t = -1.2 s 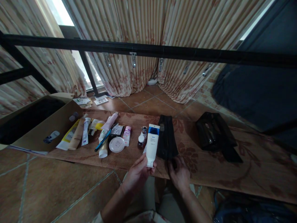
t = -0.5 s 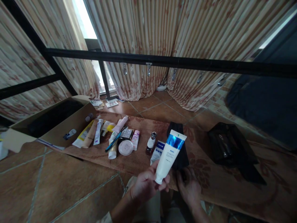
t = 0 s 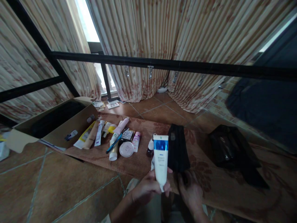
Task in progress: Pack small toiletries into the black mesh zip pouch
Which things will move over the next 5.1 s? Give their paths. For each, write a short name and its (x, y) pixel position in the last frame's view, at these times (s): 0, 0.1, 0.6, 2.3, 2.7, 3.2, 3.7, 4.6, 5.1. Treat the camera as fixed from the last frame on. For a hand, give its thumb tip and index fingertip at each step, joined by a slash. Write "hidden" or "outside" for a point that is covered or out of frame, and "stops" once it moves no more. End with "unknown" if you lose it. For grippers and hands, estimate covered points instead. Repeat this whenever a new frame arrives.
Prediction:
large white tube with shiny blue band: (161, 160) (167, 161) (156, 158) (122, 139) stops
pale pink tube: (122, 126) (122, 126) (122, 126) (120, 117) (139, 159) (169, 164) (177, 162) stops
slim black mesh zip pouch: (178, 149) (178, 149) (178, 149) (178, 149) (178, 149) (181, 139) (183, 139) (179, 136) (182, 147)
left hand: (164, 193)/(171, 171) (165, 191)/(170, 174) (152, 165)/(155, 173) (121, 115)/(120, 120) (138, 160)/(140, 159) (168, 179)/(163, 160) (159, 181)/(158, 162) (166, 171)/(162, 162) (169, 175)/(161, 160)
right hand: (180, 174)/(181, 174) (180, 174)/(181, 173) (180, 175)/(181, 173) (181, 174)/(180, 173) (181, 174)/(180, 171) (181, 174)/(179, 171) (186, 171)/(188, 167) (183, 157)/(181, 156) (192, 172)/(188, 170)

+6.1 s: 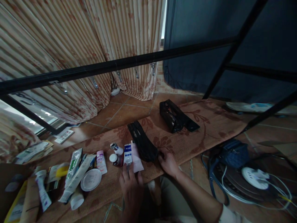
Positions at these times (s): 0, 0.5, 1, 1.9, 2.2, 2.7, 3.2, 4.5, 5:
squeezed white tube with dark blue label: (128, 155) (128, 163) (125, 161) (137, 151) (136, 154) (125, 159) (128, 159) (125, 161) (125, 161)
left hand: (137, 173)/(133, 164) (131, 174)/(127, 169) (133, 184)/(126, 171) (147, 169)/(143, 157) (146, 174)/(141, 161) (136, 177)/(131, 172) (136, 178)/(132, 176) (132, 176)/(126, 166) (131, 177)/(126, 172)

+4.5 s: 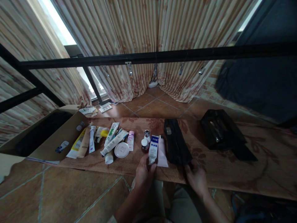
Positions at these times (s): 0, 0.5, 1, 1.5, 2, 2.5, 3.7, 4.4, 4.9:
red bottle with white cap: (145, 146) (145, 146) (145, 146) (145, 146) (145, 146) (150, 148) (161, 139) (169, 133) (175, 142)
left hand: (154, 165)/(151, 154) (152, 165)/(149, 159) (153, 162)/(151, 163) (152, 163)/(153, 166) (148, 155)/(141, 149) (153, 153)/(152, 148) (162, 140)/(157, 135) (175, 134)/(170, 131) (172, 141)/(180, 146)

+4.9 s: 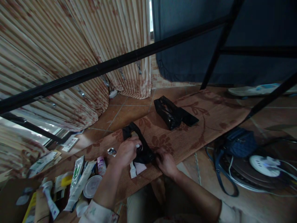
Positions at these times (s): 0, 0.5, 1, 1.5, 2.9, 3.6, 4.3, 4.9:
small white bottle with silver cap: (112, 152) (112, 152) (112, 152) (111, 156) (112, 165) stops
left hand: (135, 148)/(143, 148) (128, 146)/(131, 139) (116, 158)/(108, 153) (117, 156)/(116, 156) (110, 161)/(118, 157) (110, 162)/(116, 161) (112, 162)/(119, 160) (112, 161)/(119, 159)

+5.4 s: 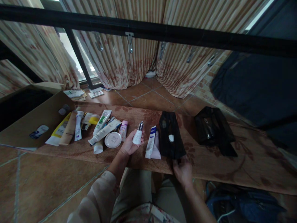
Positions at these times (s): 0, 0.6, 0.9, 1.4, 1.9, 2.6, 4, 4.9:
left hand: (137, 130)/(144, 132) (137, 130)/(144, 131) (137, 130)/(144, 132) (137, 130)/(143, 131) (136, 130)/(143, 131) (136, 130)/(143, 131) (137, 132)/(144, 131) (142, 139)/(143, 128)

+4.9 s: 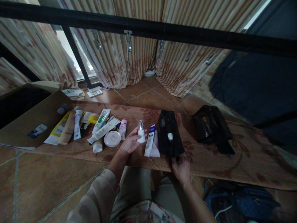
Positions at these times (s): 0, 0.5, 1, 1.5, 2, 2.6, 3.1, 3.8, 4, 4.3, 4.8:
left hand: (141, 138)/(142, 126) (139, 131)/(142, 130) stops

